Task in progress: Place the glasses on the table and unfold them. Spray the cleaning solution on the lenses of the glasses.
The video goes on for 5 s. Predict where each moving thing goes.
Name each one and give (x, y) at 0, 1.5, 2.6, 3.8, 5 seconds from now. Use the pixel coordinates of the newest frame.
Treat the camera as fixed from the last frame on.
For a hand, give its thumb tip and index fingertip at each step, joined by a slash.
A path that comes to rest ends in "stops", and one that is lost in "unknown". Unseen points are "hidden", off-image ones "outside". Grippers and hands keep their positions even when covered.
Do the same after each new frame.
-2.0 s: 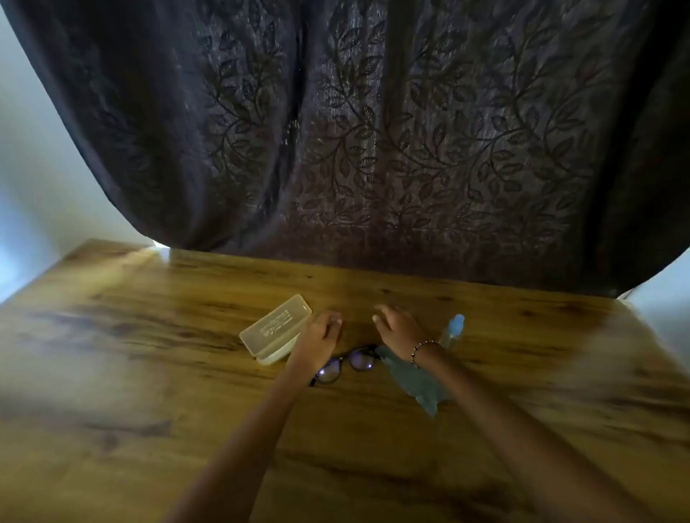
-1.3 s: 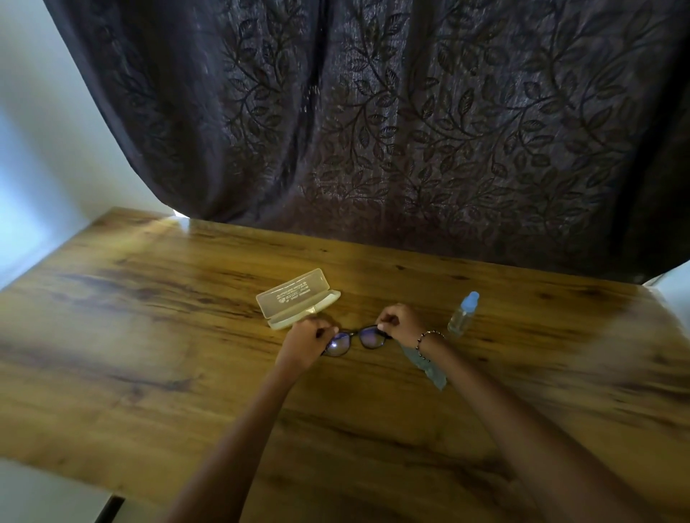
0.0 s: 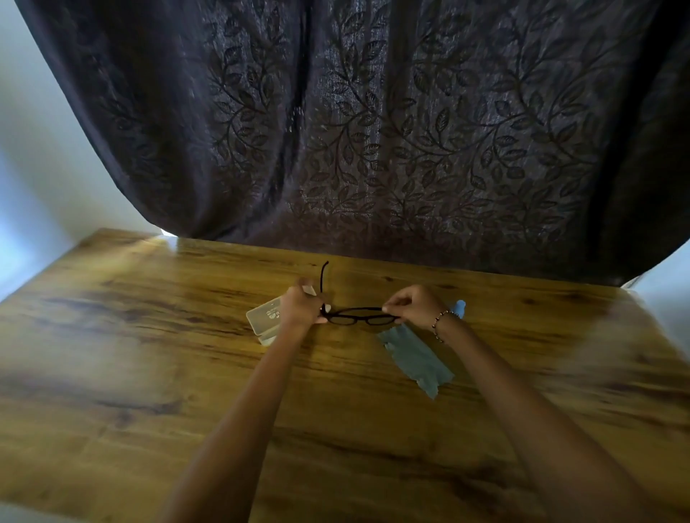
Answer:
black-framed glasses: (361, 316) (409, 265) (402, 262) stops
small blue-capped spray bottle: (457, 315) (452, 319) (431, 274) (411, 276) (420, 266)
left hand: (323, 295)/(315, 287) (366, 266)/(368, 259) (357, 264)/(358, 257) stops
right hand: (383, 308)/(384, 308) (446, 321)/(461, 299) (419, 270)/(418, 247) (391, 287)/(396, 255) (406, 280)/(409, 241)

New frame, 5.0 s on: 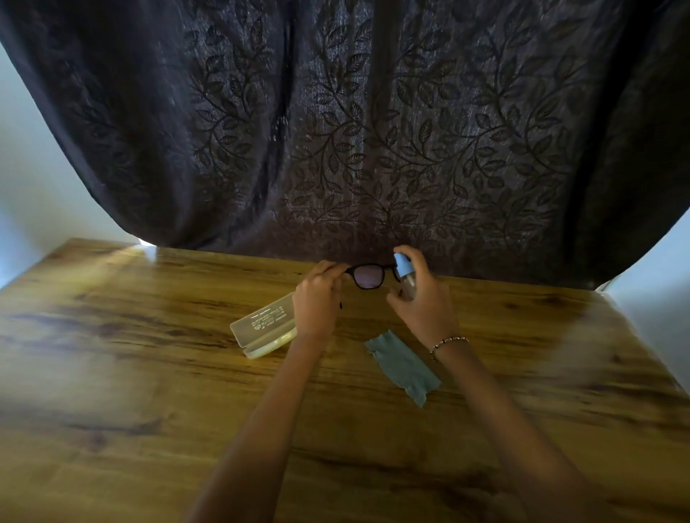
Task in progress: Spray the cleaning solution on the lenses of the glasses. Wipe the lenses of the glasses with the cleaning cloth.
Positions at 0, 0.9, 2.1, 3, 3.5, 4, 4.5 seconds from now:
small blue-capped spray bottle: (406, 275) (435, 281) (459, 328) stops
gray-green cleaning cloth: (403, 367) (403, 367) (403, 367) (394, 291) (383, 279) (371, 266) (375, 274)
left hand: (341, 278)/(343, 267) (342, 281)/(344, 271) (343, 284)/(345, 277) (352, 290)/(350, 280) (350, 284)/(348, 273) (347, 279)/(348, 268) (336, 272)/(337, 259)
right hand: (392, 289)/(396, 250) (423, 291)/(425, 258) (426, 358)/(445, 364) (392, 282)/(390, 270) (383, 299)/(379, 279) (369, 293)/(369, 264) (373, 296)/(369, 272)

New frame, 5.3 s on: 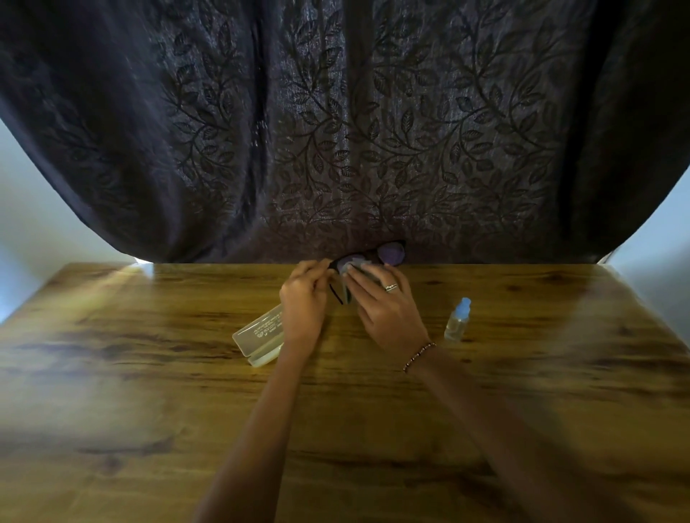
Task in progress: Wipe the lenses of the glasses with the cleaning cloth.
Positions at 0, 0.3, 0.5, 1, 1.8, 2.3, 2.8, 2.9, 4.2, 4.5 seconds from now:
black-framed glasses: (372, 257) (371, 257) (381, 257) (370, 266) (366, 279) (367, 275) (363, 273) stops
gray-green cleaning cloth: (353, 269) (361, 271) (363, 264) (416, 263) (399, 279) (381, 271) (383, 262) (384, 268) (383, 260) (382, 261)
left hand: (325, 273)/(327, 260) (324, 274)/(327, 259) (336, 276)/(337, 262) (324, 280)/(324, 267) (364, 272)/(364, 278) (362, 269)/(362, 284) (359, 265)/(361, 278) (355, 263)/(358, 275) stops
right hand: (358, 293)/(347, 271) (365, 287)/(356, 268) (370, 281)/(360, 260) (415, 252)/(419, 245) (395, 268)/(394, 263) (387, 282)/(381, 260) (393, 269)/(386, 254) (391, 275)/(386, 262) (395, 276)/(382, 257) (393, 277)/(381, 258)

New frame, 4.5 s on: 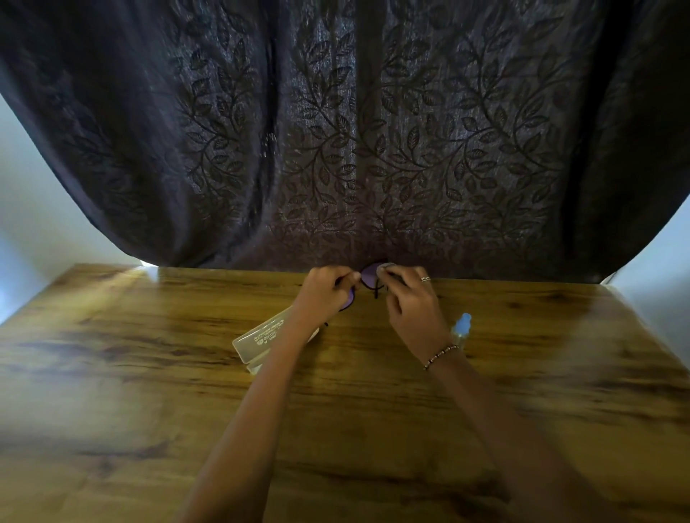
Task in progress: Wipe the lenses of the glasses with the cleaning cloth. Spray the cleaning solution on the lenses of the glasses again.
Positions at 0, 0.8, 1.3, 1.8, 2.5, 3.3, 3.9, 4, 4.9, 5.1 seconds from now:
black-framed glasses: (360, 283) (364, 287) (357, 288) (363, 298) (369, 299) (371, 301) (386, 304) (386, 307) (386, 313) (386, 313)
small blue-capped spray bottle: (459, 333) (459, 333) (459, 333) (459, 333) (459, 333) (459, 336) (428, 325) (410, 326) (380, 336) (384, 332)
gray-green cleaning cloth: (384, 274) (375, 279) (411, 336) (410, 360) stops
left hand: (354, 274)/(357, 287) (359, 278)/(361, 292) (352, 283)/(355, 293) (355, 295)/(359, 295) (365, 287)/(362, 286) (342, 300)/(340, 298) (347, 311)/(349, 307) (345, 315)/(349, 312) (341, 322)/(348, 321) (342, 323)/(349, 323)
right hand: (394, 290)/(383, 270) (386, 298)/(371, 281) (409, 335)/(404, 325) (409, 285)/(412, 256) (388, 280)/(381, 260) (446, 337)/(464, 316) (420, 339)/(424, 304) (401, 339)/(402, 303) (377, 344)/(370, 303) (379, 343)/(375, 303)

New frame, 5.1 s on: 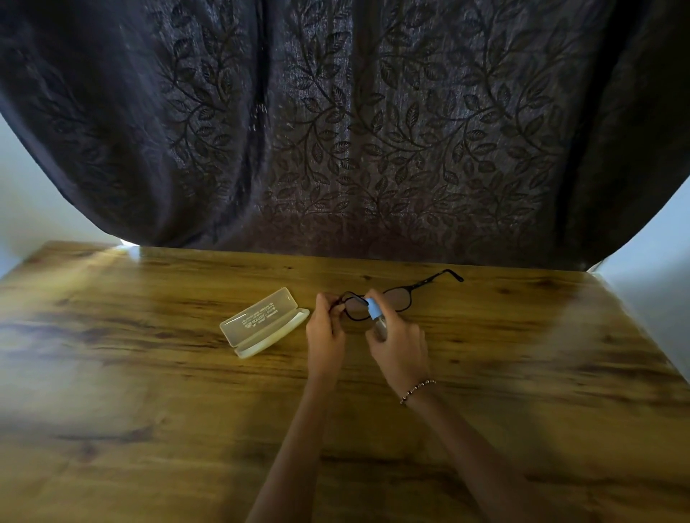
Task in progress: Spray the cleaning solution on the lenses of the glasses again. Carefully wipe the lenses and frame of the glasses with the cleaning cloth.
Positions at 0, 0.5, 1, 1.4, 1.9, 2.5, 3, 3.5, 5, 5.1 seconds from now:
small blue-capped spray bottle: (377, 317) (385, 315) (416, 311) (413, 306) (451, 312) (454, 327) stops
gray-green cleaning cloth: (405, 346) (405, 346) (405, 346) (405, 346) (405, 346) (405, 346) (404, 345) (399, 339) (365, 326) (369, 315)
right hand: (371, 327)/(368, 288) (374, 326)/(373, 289) (408, 324)/(411, 283) (408, 317)/(407, 282) (436, 314)/(453, 286) (432, 331)/(457, 313) (416, 345)/(413, 330) (395, 332)/(400, 335) (366, 331)/(355, 317) (370, 323)/(362, 308)

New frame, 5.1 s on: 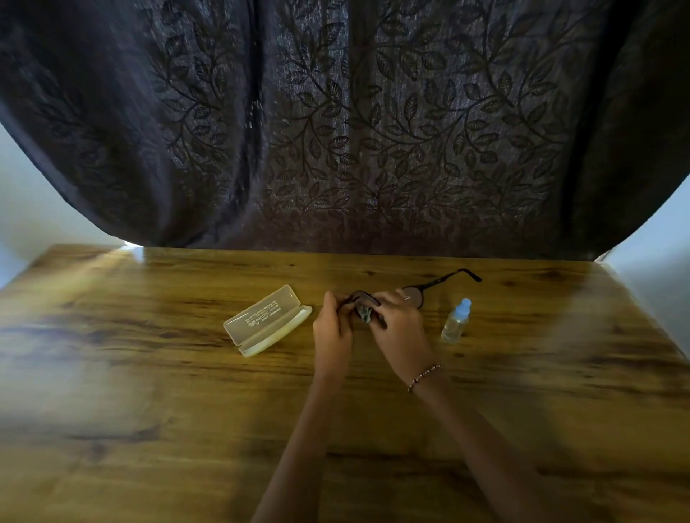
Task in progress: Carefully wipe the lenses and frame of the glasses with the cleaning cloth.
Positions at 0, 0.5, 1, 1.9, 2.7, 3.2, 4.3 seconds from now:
black-framed glasses: (388, 297) (383, 286) (377, 283) (372, 286) (365, 288) (370, 296) (362, 307)
gray-green cleaning cloth: (369, 313) (375, 298) (370, 304) (360, 307) (404, 304) (400, 307) (395, 301)
left hand: (343, 309)/(351, 305) (337, 300)/(345, 294) (331, 295)/(337, 291) (326, 298)/(332, 294) (324, 301)/(329, 300) (327, 307)/(334, 302) (362, 301)/(363, 301)
right hand: (373, 319)/(364, 305) (371, 304)/(369, 287) (366, 309)/(365, 287) (357, 311)/(354, 291) (399, 301)/(398, 286) (401, 297)/(405, 286) (398, 300)/(394, 291)

